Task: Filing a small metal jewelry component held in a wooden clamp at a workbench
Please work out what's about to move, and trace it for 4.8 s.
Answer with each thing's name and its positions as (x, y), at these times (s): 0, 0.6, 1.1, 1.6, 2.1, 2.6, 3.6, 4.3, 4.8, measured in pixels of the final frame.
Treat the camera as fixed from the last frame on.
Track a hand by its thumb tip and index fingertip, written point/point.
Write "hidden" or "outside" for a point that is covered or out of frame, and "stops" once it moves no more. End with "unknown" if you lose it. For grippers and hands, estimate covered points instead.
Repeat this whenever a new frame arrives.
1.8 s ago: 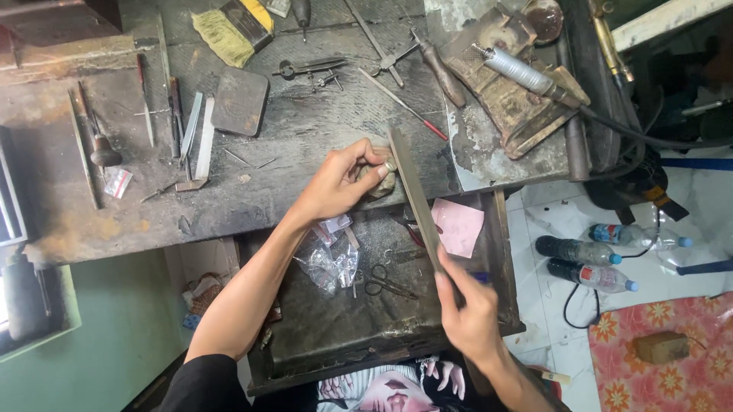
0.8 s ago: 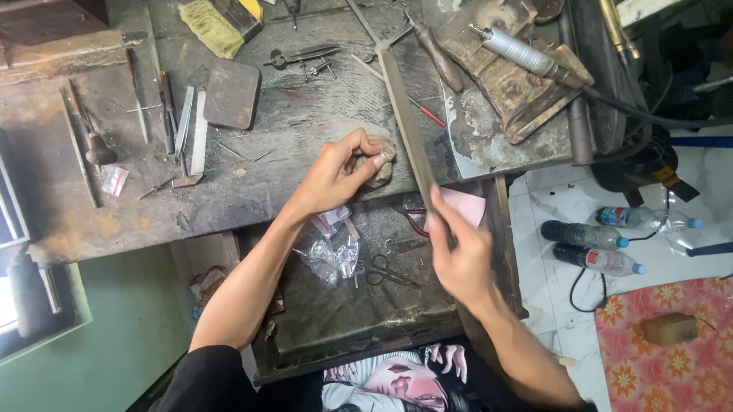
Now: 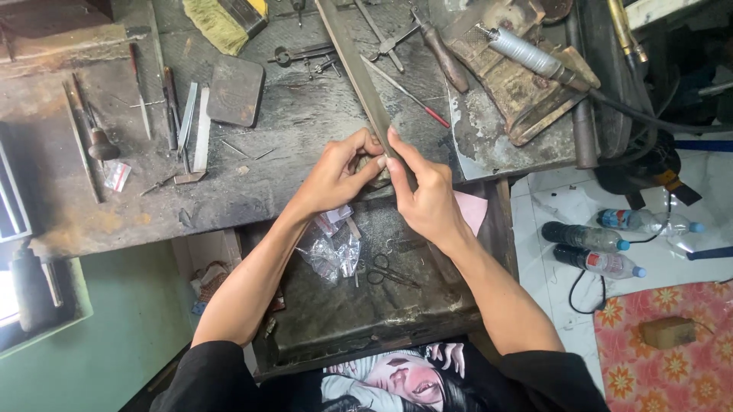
large flat metal file: (371, 103) (436, 256) (377, 104) (432, 249) (385, 107) (425, 228) (438, 238) (437, 269) (437, 269)
small silver ring: (385, 158) (389, 154) (388, 155) (386, 154) (390, 155) (388, 156) (370, 153) (371, 185) (372, 191)
left hand: (382, 162)/(377, 158) (385, 158)/(378, 157) (382, 162)/(377, 159) (384, 160)/(376, 157) (385, 160)/(379, 157) (385, 160)/(379, 157) (367, 155)/(363, 140) (358, 187)/(367, 173) (368, 191)/(372, 182)
right hand: (390, 159)/(385, 130) (442, 291)/(439, 269) (397, 164)/(393, 140) (437, 284)/(435, 260) (402, 173)/(400, 147) (431, 264)/(428, 239) (428, 256)/(443, 230) (369, 192)/(374, 192) (365, 196)/(382, 196)

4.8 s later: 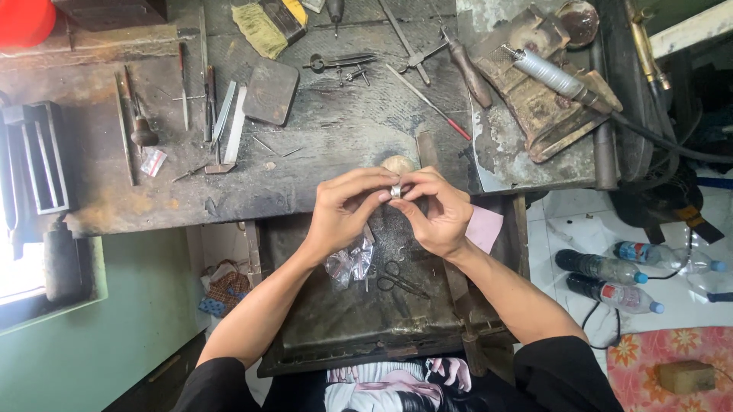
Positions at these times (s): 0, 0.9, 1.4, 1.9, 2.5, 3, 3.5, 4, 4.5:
left hand: (391, 191)/(396, 183) (393, 197)/(388, 180) (390, 195)/(387, 180) (382, 186)/(378, 182) (394, 194)/(393, 182) (388, 191)/(389, 178) (396, 193)/(399, 183) stops
right hand: (388, 195)/(404, 197) (576, 357)/(576, 308) (516, 254)/(563, 221) (384, 194)/(389, 183) (400, 187)/(413, 174) (395, 187)/(412, 170) stops

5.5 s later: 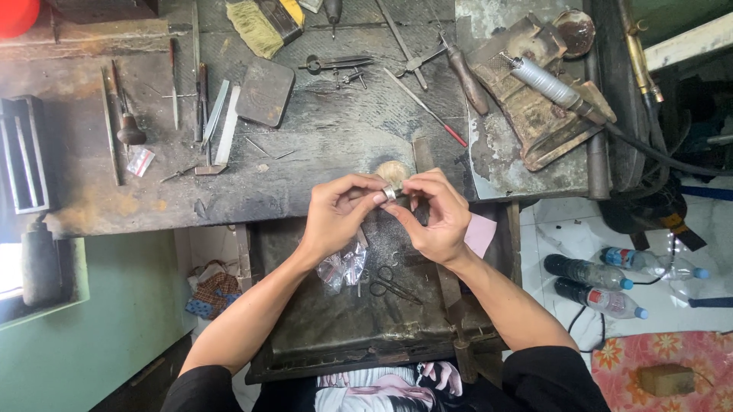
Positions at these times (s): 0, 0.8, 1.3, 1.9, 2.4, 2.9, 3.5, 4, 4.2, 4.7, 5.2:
large flat metal file: (448, 277) (448, 277) (448, 277) (448, 277) (448, 277) (448, 277) (448, 277) (446, 262) (442, 286) (421, 297) (467, 281)
small silver ring: (389, 193) (393, 192) (390, 189) (394, 195) (390, 197) (372, 191) (353, 186) stops
small red-handled needle file: (426, 108) (426, 108) (426, 108) (426, 108) (426, 108) (425, 105) (457, 173) hidden hidden hidden hidden
left hand: (382, 195)/(383, 185) (386, 199)/(380, 182) (383, 196)/(384, 183) (386, 197)/(384, 180) (394, 205)/(390, 198) (362, 193)/(352, 189) (379, 261)/(380, 252) (362, 257)/(382, 254) (371, 260)/(365, 259) (358, 259)/(366, 251) (379, 261)/(359, 264)
right hand: (387, 203)/(404, 184) (403, 187)/(401, 185) (396, 191)/(402, 183) (392, 188)/(395, 183) (393, 191)/(392, 192) (441, 133)/(440, 112) (456, 181)/(455, 170) (434, 271)/(455, 254) (436, 293)/(457, 276) (424, 308)/(431, 286) (455, 276)/(461, 253)

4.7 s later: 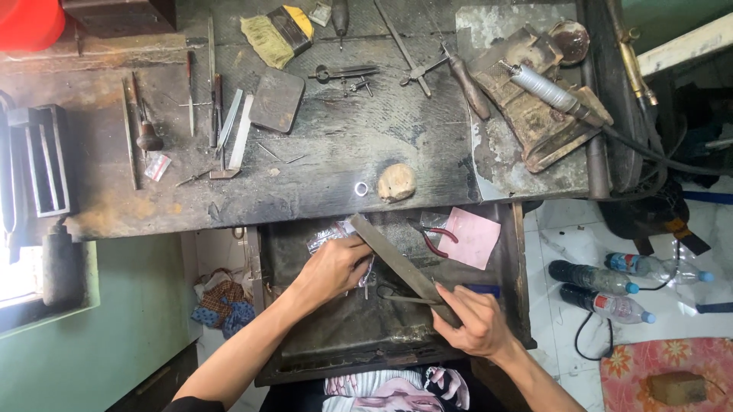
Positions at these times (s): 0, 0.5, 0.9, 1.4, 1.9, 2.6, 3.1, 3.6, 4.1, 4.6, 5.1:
large flat metal file: (429, 293) (473, 279) (475, 268) (505, 289) stops
small silver ring: (361, 189) (361, 189) (361, 189) (406, 156) (411, 166) (415, 169) stops
small red-handled needle file: hidden hidden hidden (444, 190) (440, 202) (424, 177) (434, 205) (429, 201) (424, 179) (424, 190) (433, 210)
left hand: (366, 260)/(373, 252) (387, 261)/(367, 264) (383, 235)/(378, 212) (406, 158)/(410, 140) (414, 167)/(422, 157) (413, 171)/(402, 133) (412, 173)/(398, 130) (412, 177)/(399, 133) (412, 175)/(401, 135) (412, 172)/(402, 133) (413, 175)/(403, 139)
right hand: (431, 308)/(438, 285) (461, 277)/(467, 254) (457, 274)/(473, 248) (458, 219)/(452, 210) (455, 231)/(449, 223) (432, 197)/(424, 186) (437, 226)/(432, 214) (432, 218)/(426, 207) (428, 199)/(423, 192) (432, 208)/(425, 199) (440, 228)/(437, 220)

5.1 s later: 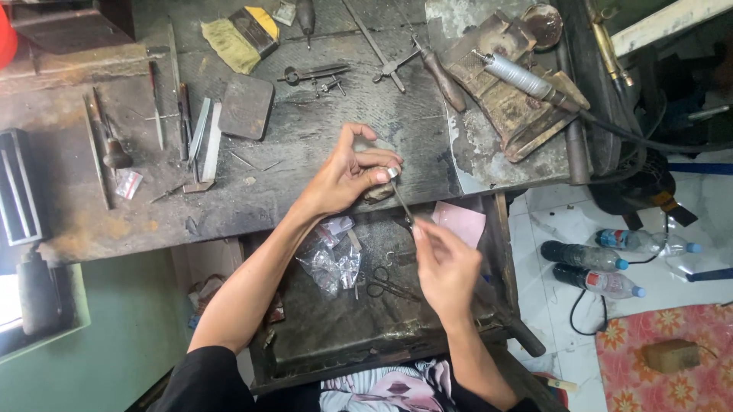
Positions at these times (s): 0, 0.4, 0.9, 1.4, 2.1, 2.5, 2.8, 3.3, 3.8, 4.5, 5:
small red-handled needle file: (408, 213) (409, 206) (394, 176) (403, 202) (394, 177) (392, 179) (400, 181) (400, 180) (406, 191) (398, 171) (407, 199)
right hand: (418, 229)/(414, 222) (418, 221)/(412, 215) (403, 195)/(398, 192) (408, 220)/(405, 212) (400, 194)/(395, 188) (408, 197)/(397, 187) (411, 195)/(399, 184) (408, 191)/(397, 182) (416, 205)/(406, 194) (407, 186)/(400, 175) (416, 218)/(408, 209)

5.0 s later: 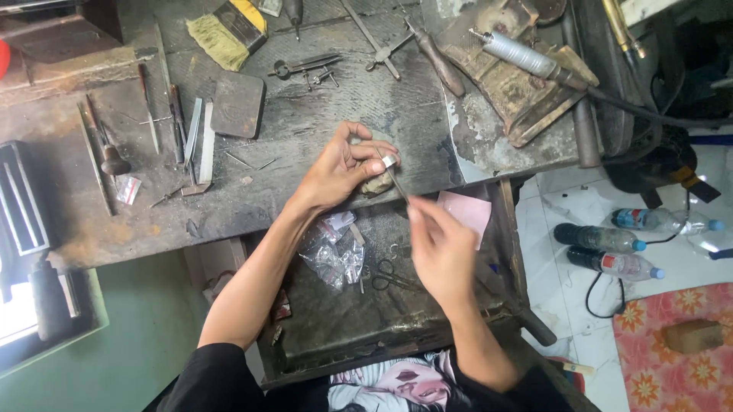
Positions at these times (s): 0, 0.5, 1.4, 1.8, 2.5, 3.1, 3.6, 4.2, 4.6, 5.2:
small red-handled needle file: (403, 193) (408, 206) (394, 170) (393, 170) (402, 187) (402, 186) (426, 204) (422, 211) (419, 201) (415, 201)
left hand: (384, 166)/(372, 137) (383, 166)/(371, 139) (387, 167)/(371, 142) (386, 167)/(369, 143) (385, 165)/(368, 144) (386, 165)/(367, 145) (390, 168)/(381, 126) (396, 172)/(395, 147) (396, 179)/(386, 163) (389, 164)/(393, 154)
right hand: (414, 213)/(405, 203) (422, 225)/(415, 212) (398, 188)/(392, 182) (399, 182)/(390, 177) (411, 207)/(404, 201) (416, 208)/(406, 200) (450, 227)/(442, 214) (439, 232)/(432, 217) (439, 228)/(431, 213) (434, 225)/(423, 211)

